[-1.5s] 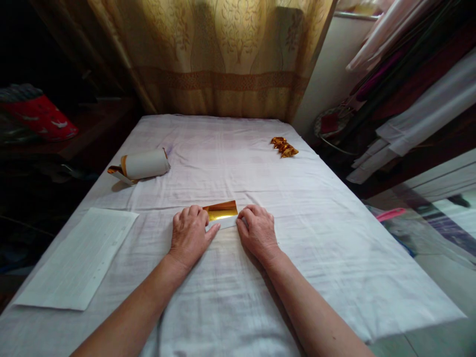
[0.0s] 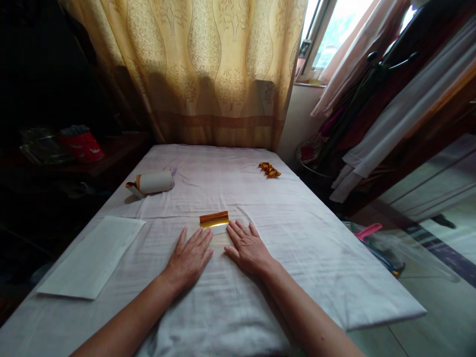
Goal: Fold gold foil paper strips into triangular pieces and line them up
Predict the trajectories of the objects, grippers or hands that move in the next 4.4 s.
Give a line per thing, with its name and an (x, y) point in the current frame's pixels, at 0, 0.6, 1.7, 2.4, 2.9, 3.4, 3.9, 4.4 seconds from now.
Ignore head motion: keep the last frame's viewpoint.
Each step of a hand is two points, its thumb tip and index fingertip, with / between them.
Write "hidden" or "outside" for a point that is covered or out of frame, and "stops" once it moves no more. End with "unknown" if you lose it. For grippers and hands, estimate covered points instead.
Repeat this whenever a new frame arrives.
left hand: (210, 250)/(215, 236) (206, 238)/(205, 237) (211, 214)/(208, 212) (222, 239)/(222, 226) (220, 237)/(221, 226) (215, 224)/(217, 224) (220, 233)/(226, 223) (224, 239)/(228, 226)
right hand: (224, 248)/(226, 227) (226, 246)/(225, 228) (232, 215)/(229, 216) (234, 221)/(232, 211) (234, 231)/(228, 224) (231, 223)/(228, 225) (229, 220)/(229, 223) (230, 220)/(229, 222)

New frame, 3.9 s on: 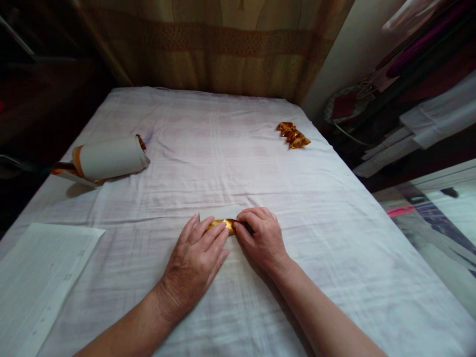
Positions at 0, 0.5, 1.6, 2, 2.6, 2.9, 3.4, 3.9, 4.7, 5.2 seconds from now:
left hand: (224, 247)/(232, 230) (230, 257)/(236, 233) (230, 255)/(233, 233) (228, 256)/(233, 234) (205, 258)/(215, 238) (198, 259)/(208, 240) (200, 258)/(208, 239) (200, 256)/(208, 240) (206, 257)/(216, 241) (213, 249)/(213, 243)
right hand: (237, 221)/(236, 226) (237, 220)/(236, 222) (234, 225)/(237, 222) (242, 225)/(236, 221) (243, 226)/(235, 221) (243, 226)/(235, 221) (216, 256)/(207, 230) (225, 264)/(221, 229) (244, 255)/(236, 227) (226, 248)/(222, 246)

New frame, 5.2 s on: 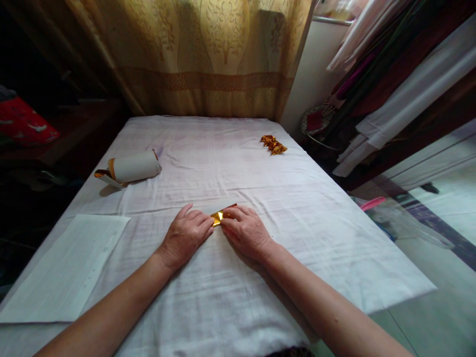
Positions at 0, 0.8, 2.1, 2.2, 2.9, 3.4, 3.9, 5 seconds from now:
right hand: (223, 226)/(220, 226) (221, 226)/(220, 227) (221, 222)/(222, 225) (219, 223)/(223, 225) (227, 222)/(226, 226) (219, 223)/(222, 224) (235, 217)/(227, 218) (219, 228)/(218, 229)

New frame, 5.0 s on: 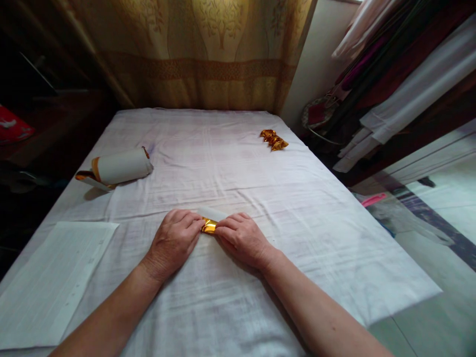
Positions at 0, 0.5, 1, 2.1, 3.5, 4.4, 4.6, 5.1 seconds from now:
left hand: (202, 227)/(205, 224) (210, 228)/(204, 228) (212, 230)/(204, 230) (216, 230)/(207, 226) (211, 235)/(207, 227) (209, 233)/(206, 231) (208, 232)/(206, 231) (207, 226)/(206, 227)
right hand: (217, 233)/(215, 234) (226, 232)/(223, 234) (224, 225)/(227, 229) (224, 224)/(227, 224) (223, 230)/(218, 228) (222, 229)/(221, 229) (222, 228)/(221, 228) (223, 222)/(226, 228)

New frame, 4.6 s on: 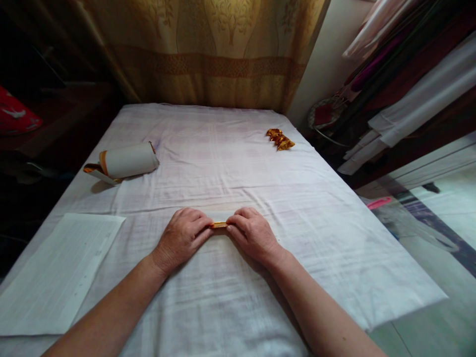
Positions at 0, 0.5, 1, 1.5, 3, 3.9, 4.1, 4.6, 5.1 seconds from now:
left hand: (213, 229)/(212, 228) (213, 223)/(211, 224) (212, 222)/(209, 218) (209, 222)/(212, 220) (224, 250)/(225, 221) (215, 230)/(210, 228) (214, 225)/(213, 220) (217, 226)/(226, 223) (221, 227)/(223, 227)
right hand: (227, 226)/(226, 226) (229, 220)/(231, 226) (229, 217)/(231, 218) (232, 215)/(230, 218) (225, 241)/(226, 215) (236, 242)/(235, 218) (238, 240)/(235, 219) (237, 232)/(231, 225) (232, 230)/(225, 221)

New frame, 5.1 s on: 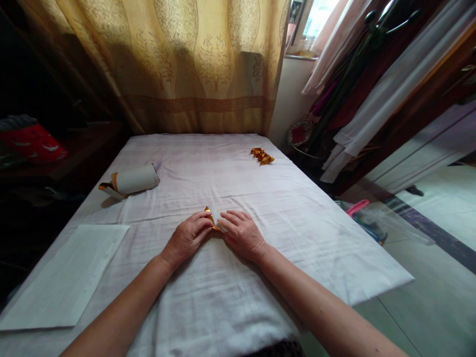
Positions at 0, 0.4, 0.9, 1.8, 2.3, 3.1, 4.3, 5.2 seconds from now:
left hand: (211, 227)/(214, 228) (206, 229)/(212, 230) (212, 233)/(212, 232) (213, 233)/(213, 231) (212, 235)/(213, 231) (211, 234)/(212, 232) (206, 228)/(208, 228) (213, 229)/(207, 222)
right hand: (222, 232)/(216, 225) (216, 235)/(213, 235) (218, 232)/(217, 236) (216, 232)/(219, 234) (214, 233)/(218, 232) (233, 220)/(226, 217) (225, 223)/(221, 223) (223, 225)/(222, 227)

